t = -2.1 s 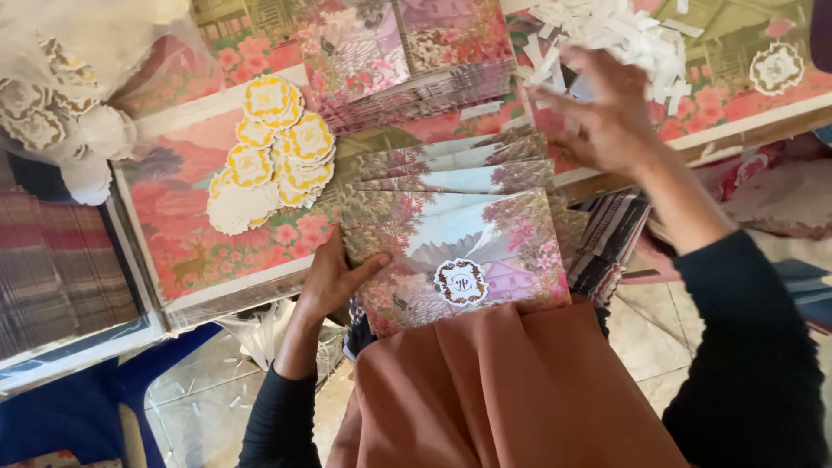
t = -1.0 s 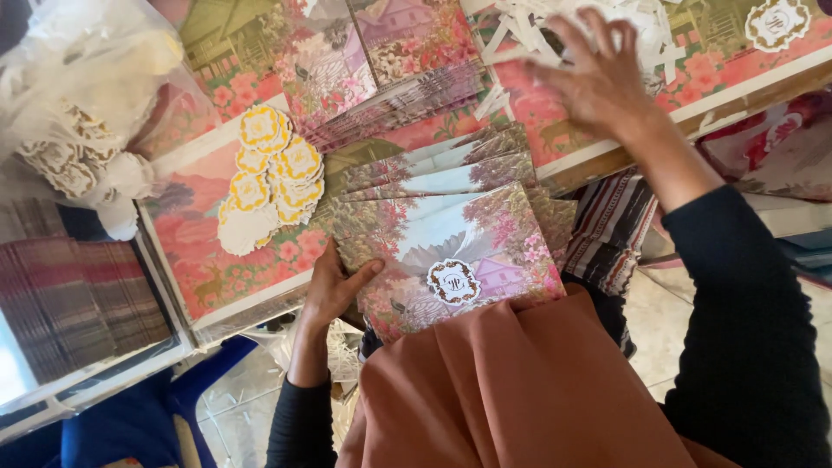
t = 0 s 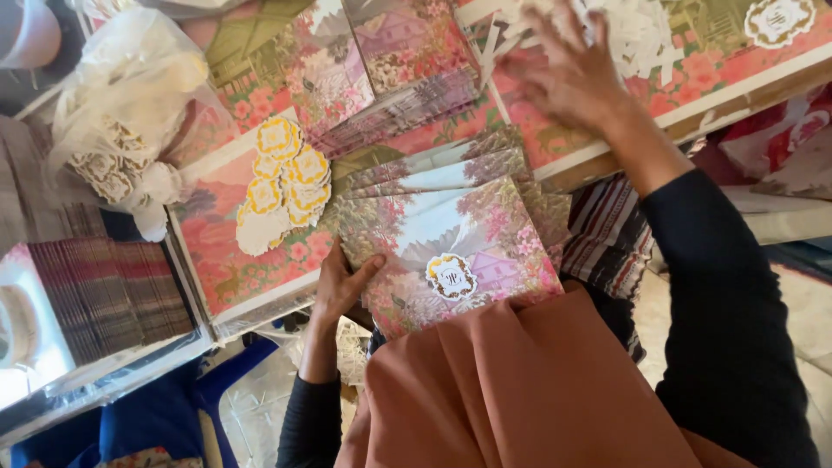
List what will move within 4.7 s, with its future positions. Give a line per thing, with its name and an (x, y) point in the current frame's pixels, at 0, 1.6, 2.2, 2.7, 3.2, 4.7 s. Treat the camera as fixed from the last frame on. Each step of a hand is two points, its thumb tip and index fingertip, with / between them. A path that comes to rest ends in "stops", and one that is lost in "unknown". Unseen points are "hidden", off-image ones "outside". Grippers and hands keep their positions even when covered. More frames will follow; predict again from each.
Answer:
stack of floral invitations with seals: (446, 238) (458, 140) (487, 166) (467, 173) (434, 169) outside
left hand: (383, 258)/(365, 245) (389, 282)/(296, 184) (408, 245)/(348, 199) (421, 245)/(346, 202) (411, 246)/(351, 194) (399, 254)/(368, 223)
right hand: (508, 94)/(496, 63) (589, 179)/(591, 169) (634, 173)/(639, 134) (541, 297)/(525, 122) (436, 309)/(345, 186) outside

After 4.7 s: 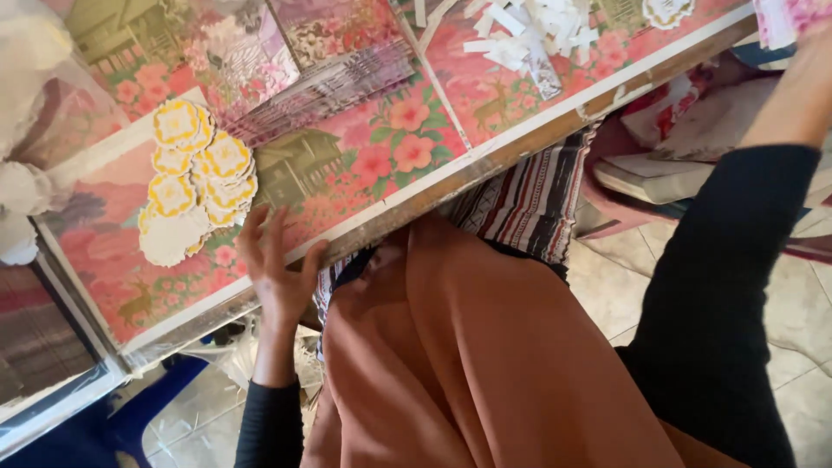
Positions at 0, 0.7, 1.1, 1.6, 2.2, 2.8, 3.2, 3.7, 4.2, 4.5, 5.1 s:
stack of floral invitations with seals: (786, 18) hidden hidden outside outside outside outside outside hidden hidden hidden
white-handled knife: (539, 68) (539, 68) (539, 68) (524, 32) (512, 37) (498, 61) (488, 75) (484, 54) (469, 29) (435, 93) (452, 102)
floral gatefold invitation card: (289, 36) (289, 36) (289, 36) (289, 36) (289, 36) (289, 36) (289, 36) (289, 36) (289, 36) (289, 36) (321, 114)
left hand: (328, 238)/(287, 205) (313, 226)/(281, 207) (293, 238)/(271, 222) (294, 230)/(276, 213) (295, 229)/(284, 211) (288, 233)/(308, 208) (312, 265)/(324, 238) (310, 266)/(327, 227) (272, 251)/(257, 237) (213, 257)/(187, 251) (158, 292)/(130, 282)

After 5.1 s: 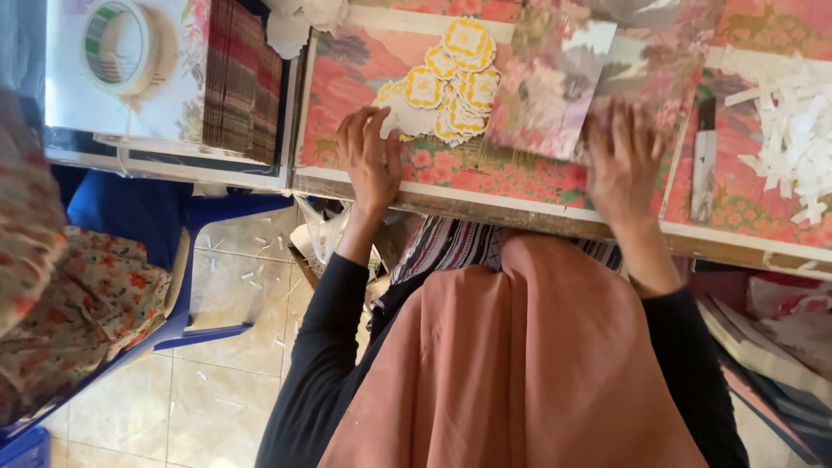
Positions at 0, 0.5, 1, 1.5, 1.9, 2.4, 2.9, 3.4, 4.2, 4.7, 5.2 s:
floral gatefold invitation card: (598, 88) (572, 182) (574, 178) (572, 178) (572, 178) (572, 178) (572, 178) (568, 180) (575, 178) (567, 193) (567, 193)
floral gatefold invitation card: hidden (628, 56) (628, 56) (628, 56) (628, 56) (628, 56) (628, 56) hidden hidden (620, 32) (594, 117)
white and gold monogram label: hidden hidden (433, 82) (488, 118) (555, 192) (559, 195) (565, 170) (579, 170) (567, 178) (561, 184) (561, 184)
left hand: (395, 130)/(387, 109) (425, 85)/(421, 70) (410, 74)/(414, 65) (479, 133)/(470, 107) (543, 195)/(541, 193) (554, 209)/(554, 212) (552, 178)/(558, 172) (557, 174)/(548, 168) (555, 179)/(528, 182) (443, 117)/(417, 93) (403, 105)/(395, 103)
right hand: (595, 146)/(592, 115) (587, 213)/(583, 204) (556, 242)/(583, 203) (576, 198)/(589, 176) (557, 193)/(571, 177) (559, 191)/(566, 196) (599, 176)/(628, 161) (577, 174)/(594, 162) (570, 176)/(584, 171) (605, 123)/(648, 43) (564, 178)/(618, 140)

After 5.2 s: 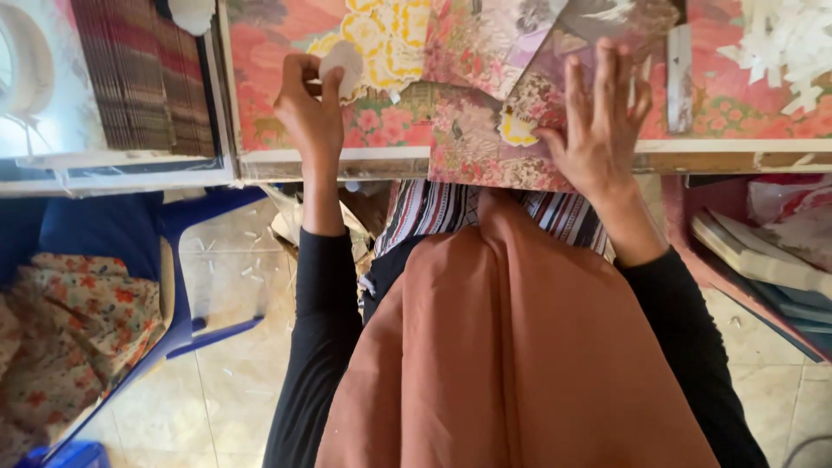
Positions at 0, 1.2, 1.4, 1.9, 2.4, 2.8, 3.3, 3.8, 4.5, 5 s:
floral gatefold invitation card: (546, 45) (522, 170) (515, 176) (515, 150) (519, 132) stops
floral gatefold invitation card: hidden (548, 7) (539, 24) outside outside outside outside outside outside hidden
white and gold monogram label: (341, 66) outside (486, 97) (470, 12) outside outside (482, 31) (543, 125) (551, 121) (546, 119)
left hand: (335, 69)/(324, 68) outside (473, 91)/(469, 73) (460, 3)/(444, 7) outside outside (471, 34)/(464, 32) (526, 129)/(528, 114) (536, 127)/(534, 117) (511, 120)/(502, 116)
right hand: (527, 120)/(575, 67) (567, 208)/(573, 204) (552, 217)/(551, 218) (553, 202)/(549, 192) (600, 206)/(596, 192) (502, 195)/(506, 189) (480, 158)/(471, 145) (558, 113)/(567, 90) (643, 85)/(651, 84) (558, 122)/(567, 121)

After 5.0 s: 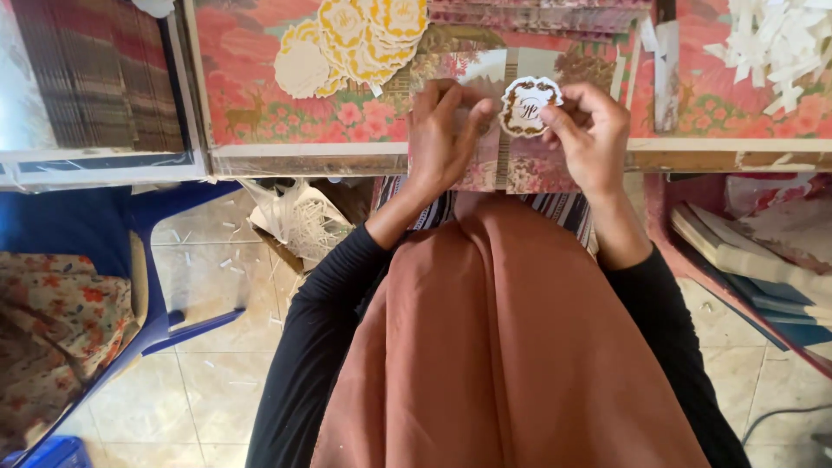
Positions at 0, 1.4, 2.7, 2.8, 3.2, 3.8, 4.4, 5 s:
white and gold monogram label: (530, 107) (504, 123) hidden hidden hidden hidden hidden hidden
white and gold monogram label: hidden hidden (492, 66) (504, 80) (522, 111) (536, 78) (505, 117) (501, 125)
left hand: (494, 108)/(484, 103) (428, 56)/(420, 59) (482, 79)/(470, 67) (499, 96)/(491, 97) (518, 123)/(511, 133) (510, 105)/(508, 129) (492, 115)/(475, 125) (491, 123)/(460, 130)

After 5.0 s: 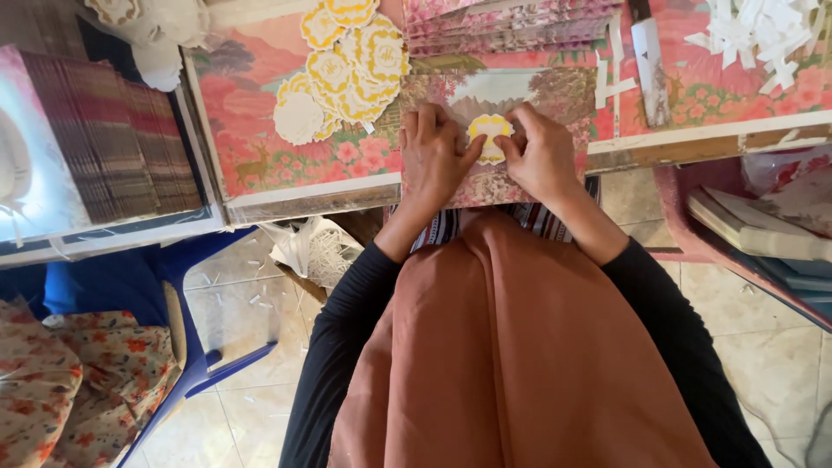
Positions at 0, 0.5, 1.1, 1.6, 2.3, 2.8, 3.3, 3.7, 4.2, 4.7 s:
floral gatefold invitation card: hidden outside (492, 149) (492, 147) (492, 147) (492, 147) (492, 147) (506, 141) (493, 142) (493, 142)
white and gold monogram label: hidden hidden (339, 13) (452, 84) (495, 147) (497, 168) (507, 156) (809, 66) hidden hidden
left hand: (481, 138)/(452, 149) (373, 3)/outside (353, 24)/(339, 36) (452, 104)/(426, 81) (492, 151)/(490, 159) (456, 162)/(478, 166) (481, 175)/(486, 180) (490, 179)/(486, 156) (343, 40)/(324, 15) (392, 68)/(367, 15)
right hand: (496, 140)/(506, 118) (522, 41)/outside (514, 193)/(514, 174) (501, 148)/(508, 118) (507, 144)/(516, 106) (538, 157)/(537, 151) (537, 140)/(537, 126) outside (645, 25)/outside (567, 3)/outside

